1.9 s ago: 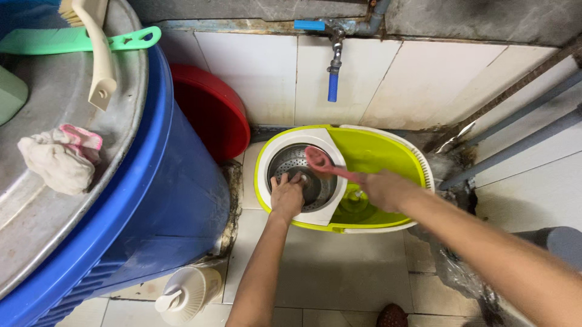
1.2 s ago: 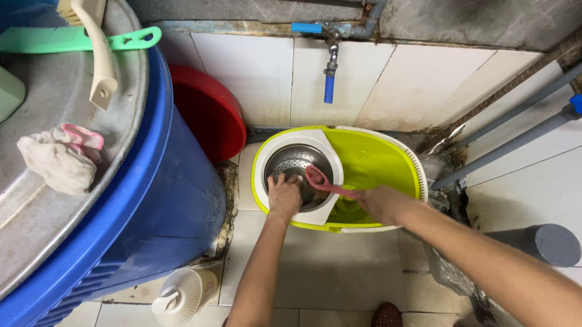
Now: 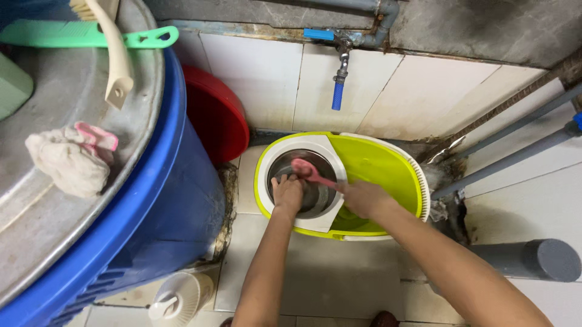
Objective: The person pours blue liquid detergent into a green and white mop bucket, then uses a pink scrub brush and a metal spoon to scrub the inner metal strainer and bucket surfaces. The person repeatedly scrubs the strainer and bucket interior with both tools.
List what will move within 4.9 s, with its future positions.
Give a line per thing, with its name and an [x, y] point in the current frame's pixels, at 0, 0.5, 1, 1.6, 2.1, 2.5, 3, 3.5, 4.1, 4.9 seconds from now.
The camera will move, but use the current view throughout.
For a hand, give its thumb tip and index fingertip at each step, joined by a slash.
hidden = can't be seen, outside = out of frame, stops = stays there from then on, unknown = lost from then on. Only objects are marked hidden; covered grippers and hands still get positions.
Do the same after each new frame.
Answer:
pink long-handled scrub brush: [364, 198] [364, 221] [354, 223] [370, 234] [369, 207] [358, 212] [361, 210] [431, 213] [382, 202] [502, 252]
left hand: [299, 187]/[302, 184] [302, 177]/[303, 179] [302, 181]/[299, 181] [305, 183]/[297, 180] [303, 184]/[299, 178] [302, 185]/[299, 182] [304, 184]/[296, 179] [296, 180]/[295, 181] [303, 181]/[297, 183] [329, 193]/[329, 178]
right hand: [347, 199]/[343, 192] [349, 210]/[342, 196] [333, 205]/[323, 193] [347, 216]/[339, 206] [352, 202]/[345, 192] [341, 207]/[337, 201] [343, 206]/[343, 204] [399, 200]/[386, 184] [349, 200]/[346, 197] [461, 238]/[447, 211]

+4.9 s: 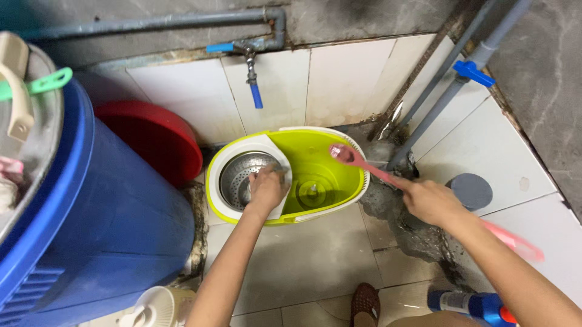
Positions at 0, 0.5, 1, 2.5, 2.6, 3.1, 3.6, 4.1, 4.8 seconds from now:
pink long-handled scrub brush: [423, 194] [363, 190] [337, 186] stops
metal spoon: [394, 118] [394, 118] [394, 118] [272, 167] [270, 170] [264, 186] [285, 175] [285, 172] [384, 157]
left hand: [287, 185]/[285, 172] [292, 191]/[294, 175] [328, 172]/[331, 156] [249, 212]/[251, 206] [252, 213]/[255, 203] [276, 213]/[268, 200] [268, 212]/[265, 197] [265, 176]/[267, 165] [368, 176]/[369, 172]
right hand: [406, 196]/[390, 175] [354, 163]/[350, 163] [398, 153]/[398, 147] [280, 177]/[272, 169] [277, 179]/[272, 175] [275, 184]/[270, 186] [285, 174]/[286, 176] [293, 174]/[295, 177] [375, 193]/[372, 186]

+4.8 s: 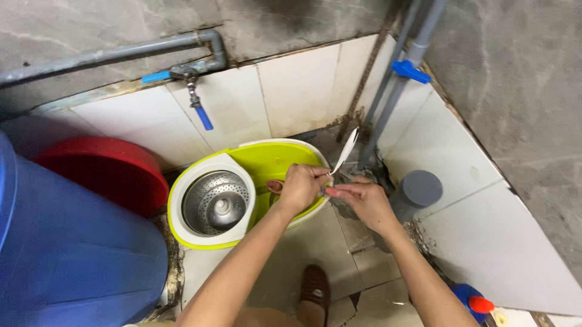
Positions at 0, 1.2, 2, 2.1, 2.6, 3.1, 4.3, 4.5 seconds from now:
metal spoon: [343, 156] [401, 228] [415, 252] [416, 251] [419, 246] [411, 233] [248, 192] [246, 202]
left hand: [329, 177]/[330, 173] [399, 251]/[396, 250] [409, 271]/[409, 268] [410, 272]/[409, 268] [411, 268]/[410, 267] [403, 253]/[403, 252] [232, 209]/[232, 208] [236, 209]/[235, 210]
right hand: [338, 193]/[335, 186] outside [492, 319]/[495, 317] [492, 319]/[501, 316] [507, 314]/[499, 302] outside [259, 200]/[257, 196] [261, 205]/[259, 205]

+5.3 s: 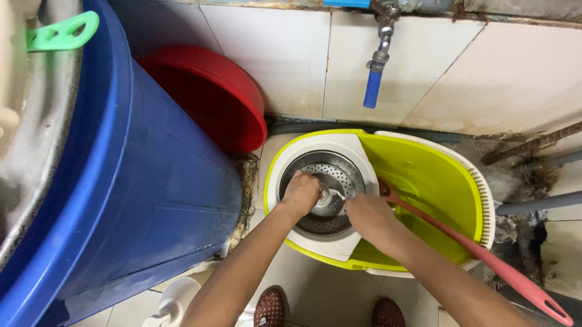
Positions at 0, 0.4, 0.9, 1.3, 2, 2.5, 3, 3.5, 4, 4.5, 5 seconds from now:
right hand: [351, 210]/[351, 210] [353, 211]/[351, 210] [356, 208]/[352, 206] [351, 205]/[351, 206] [348, 212]/[347, 208] [348, 206]/[351, 208] [347, 208]/[344, 205] [345, 213]/[343, 210] [345, 209]/[343, 209] [337, 210]/[339, 212] [339, 210]/[340, 207]

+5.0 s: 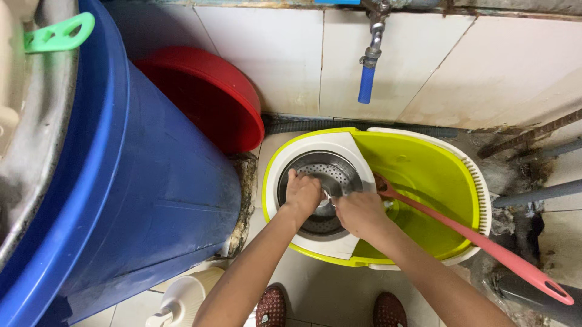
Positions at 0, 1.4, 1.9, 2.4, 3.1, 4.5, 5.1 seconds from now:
left hand: [323, 196]/[314, 191] [314, 191]/[315, 192] [318, 193]/[321, 195] [322, 195]/[321, 195] [324, 194]/[319, 191] [322, 191]/[324, 188] [323, 191]/[326, 190]
right hand: [337, 206]/[338, 204] [343, 213]/[348, 214] [342, 216]/[348, 223] [346, 214]/[346, 210] [347, 224]/[349, 224] [348, 204]/[346, 202] [350, 194]/[338, 191]

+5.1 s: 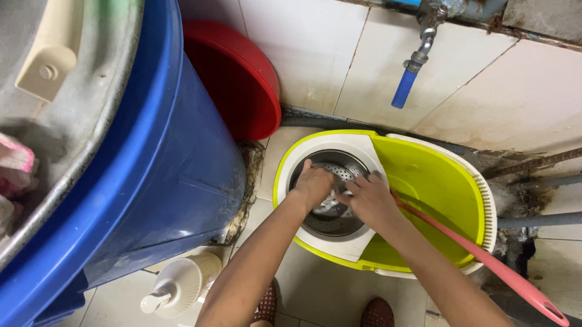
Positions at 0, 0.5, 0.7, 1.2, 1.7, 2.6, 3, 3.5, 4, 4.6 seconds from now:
metal spoon: [338, 194] [340, 191] [352, 209] [339, 217] [363, 195] [344, 183] [325, 183] [333, 180] [352, 198] [336, 199]
left hand: [327, 192]/[330, 191] [324, 189]/[325, 189] [326, 193]/[326, 188] [326, 191]/[322, 187] [326, 193]/[323, 193] [369, 226]/[347, 199] [375, 223]/[356, 201] [343, 212]/[341, 208] [326, 195]/[328, 197] [325, 197]/[327, 199]
right hand: [357, 199]/[345, 194] [352, 199]/[346, 195] [357, 201]/[359, 197] [347, 214]/[357, 216] [381, 193]/[374, 195] [352, 188]/[348, 187] [349, 187]/[337, 184] [354, 188]/[345, 184] [360, 206]/[362, 208] [350, 213]/[351, 209]

